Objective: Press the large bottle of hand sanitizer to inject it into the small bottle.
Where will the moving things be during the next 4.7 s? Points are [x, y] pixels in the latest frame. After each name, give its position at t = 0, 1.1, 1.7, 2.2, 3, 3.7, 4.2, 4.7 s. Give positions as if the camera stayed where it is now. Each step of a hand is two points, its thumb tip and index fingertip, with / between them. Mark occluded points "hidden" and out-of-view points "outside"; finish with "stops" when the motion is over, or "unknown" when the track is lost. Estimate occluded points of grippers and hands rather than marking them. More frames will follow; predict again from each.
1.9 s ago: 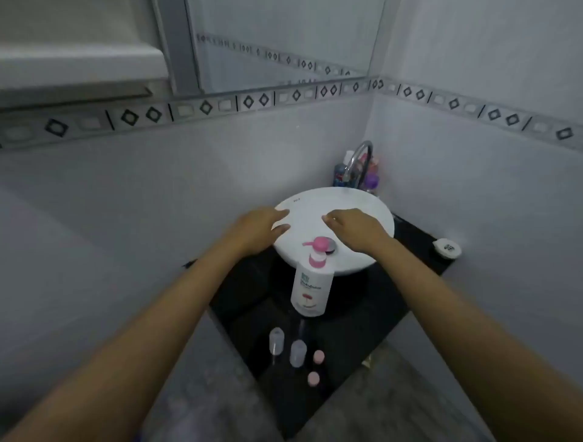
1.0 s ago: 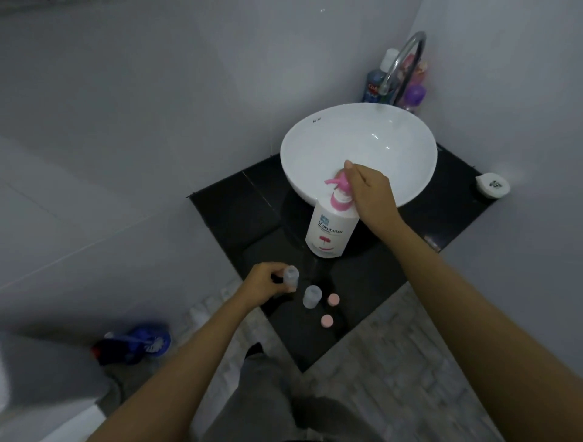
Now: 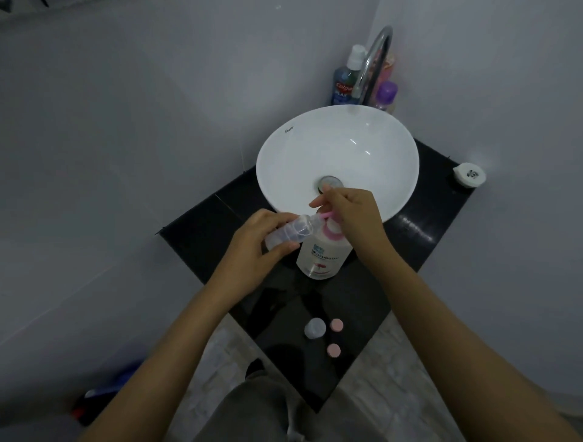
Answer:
right hand: [326, 183]/[313, 205] [332, 191]/[310, 197] [323, 186]/[310, 190] [327, 197]/[308, 202] [327, 194]/[305, 202] [327, 196]/[309, 206] [326, 196]/[308, 201] [329, 194]/[309, 195]

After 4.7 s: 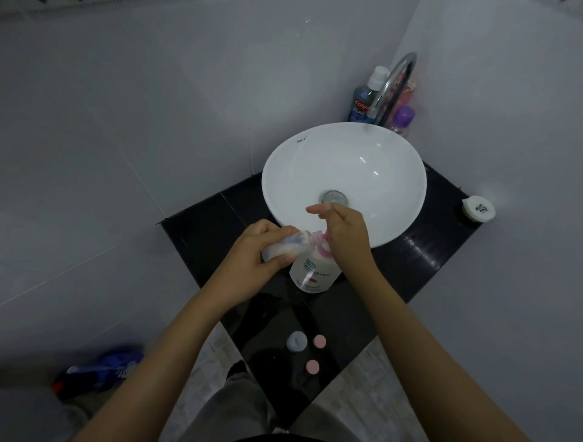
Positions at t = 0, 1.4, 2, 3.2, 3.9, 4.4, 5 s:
left hand: [295, 253]/[303, 226] [295, 253]/[306, 228] [294, 254]/[305, 230] [295, 250]/[302, 224] [294, 251]/[304, 226] [290, 256]/[298, 232] [283, 257]/[292, 231]
right hand: [327, 210]/[308, 208] [323, 211]/[303, 220] [324, 212]/[304, 222] [327, 205]/[309, 217] [324, 206]/[304, 219] [318, 198]/[308, 210] [320, 201]/[311, 209]

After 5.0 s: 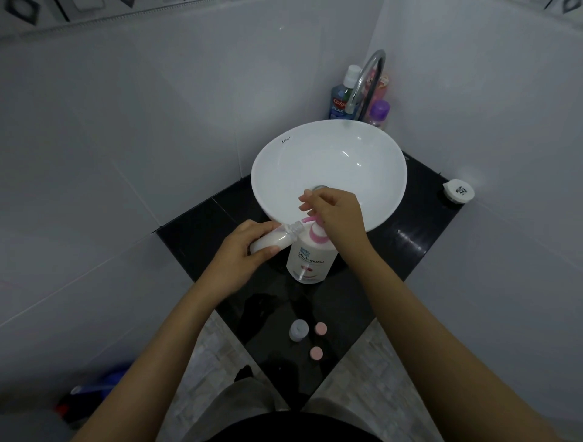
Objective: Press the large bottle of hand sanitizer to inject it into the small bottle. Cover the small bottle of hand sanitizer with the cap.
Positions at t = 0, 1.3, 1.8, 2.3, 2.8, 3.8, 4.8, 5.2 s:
small clear plastic bottle: [275, 240] [270, 256] [282, 317] [276, 358] [274, 338] [285, 324] [287, 325] [294, 324]
small pink cap: [316, 353] [316, 353] [316, 353] [316, 353] [326, 321] [324, 318] [328, 313] [330, 318]
left hand: [277, 245]/[284, 221] [270, 261]/[273, 235] [281, 323]/[283, 297] [278, 363]/[280, 340] [275, 343]/[282, 320] [285, 326]/[303, 303] [288, 316]/[305, 304] [291, 320]/[311, 302]
right hand: [307, 190]/[299, 200] [345, 195]/[339, 195] [345, 282]/[340, 285] [304, 358]/[314, 348] [322, 330]/[321, 310] [318, 329]/[314, 298] [325, 320]/[322, 300] [330, 306]/[328, 307]

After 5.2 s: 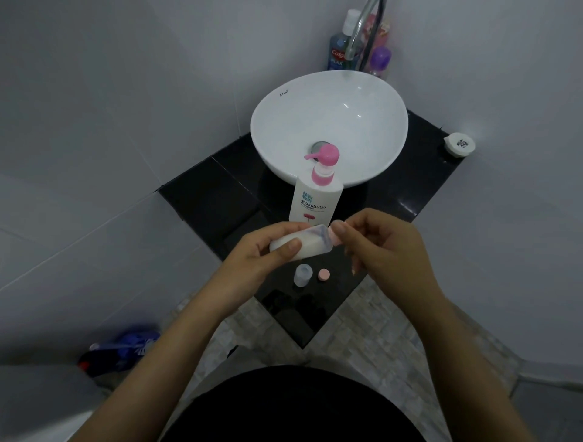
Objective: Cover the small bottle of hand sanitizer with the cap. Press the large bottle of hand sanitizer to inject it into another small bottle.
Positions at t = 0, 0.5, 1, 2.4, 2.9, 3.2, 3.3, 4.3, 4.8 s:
small clear plastic bottle: [302, 243] [303, 246] [299, 250] [276, 271] stops
small clear plastic bottle: [302, 275] [302, 275] [302, 275] [302, 275] [302, 275] [303, 275] [303, 275] [293, 232] [274, 185]
small pink cap: [335, 235] [338, 234] [332, 233] [275, 262] stops
left hand: [298, 241]/[316, 228] [299, 241]/[317, 233] [298, 248]/[314, 234] [281, 281]/[278, 264] [305, 282]/[299, 256] [307, 282]/[301, 257] [308, 283]/[302, 258] [299, 232]/[288, 219] [286, 188]/[278, 168]
right hand: [335, 223]/[333, 228] [333, 229]/[332, 229] [333, 228]/[324, 228] [337, 256]/[332, 263] [335, 255]/[329, 263] [337, 256]/[331, 264] [336, 256]/[330, 264] [361, 219]/[353, 225] [305, 122]/[302, 139]

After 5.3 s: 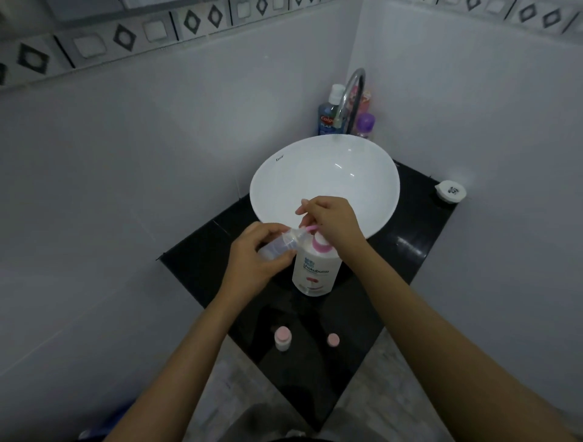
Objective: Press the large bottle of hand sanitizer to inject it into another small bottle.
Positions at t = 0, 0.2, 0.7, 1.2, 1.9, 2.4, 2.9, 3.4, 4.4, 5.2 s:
left hand: [295, 249]/[291, 229] [300, 243]/[293, 224] [301, 243]/[295, 222] [302, 244]/[299, 223] [300, 241]/[298, 217] [299, 243]/[299, 221] stops
right hand: [306, 199]/[298, 212] [307, 200]/[297, 213] [312, 198]/[300, 221] [312, 202]/[297, 223] [316, 197]/[300, 215] [314, 201]/[300, 217] stops

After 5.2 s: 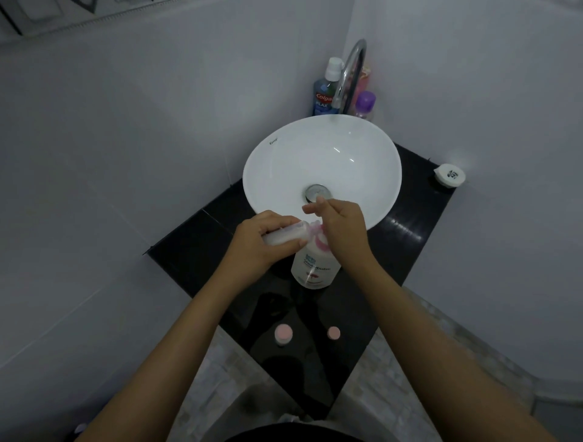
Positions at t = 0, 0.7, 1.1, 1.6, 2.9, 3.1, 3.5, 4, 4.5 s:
small clear plastic bottle: [288, 235] [288, 234] [288, 235] [289, 239] [286, 248] [281, 246] [286, 249] [283, 259] [295, 305]
left hand: [303, 238]/[302, 219] [304, 238]/[302, 219] [303, 240]/[302, 220] [302, 244]/[302, 224] [298, 245]/[296, 229] [292, 243]/[290, 227] [300, 245]/[297, 228] [294, 257]/[291, 240] [299, 304]/[294, 285]
right hand: [318, 195]/[303, 207] [317, 199]/[299, 212] [318, 197]/[304, 211] [316, 201]/[303, 216] [319, 195]/[309, 207] [317, 195]/[307, 207] [318, 194]/[308, 206] [328, 198]/[317, 213] [345, 300]/[350, 299]

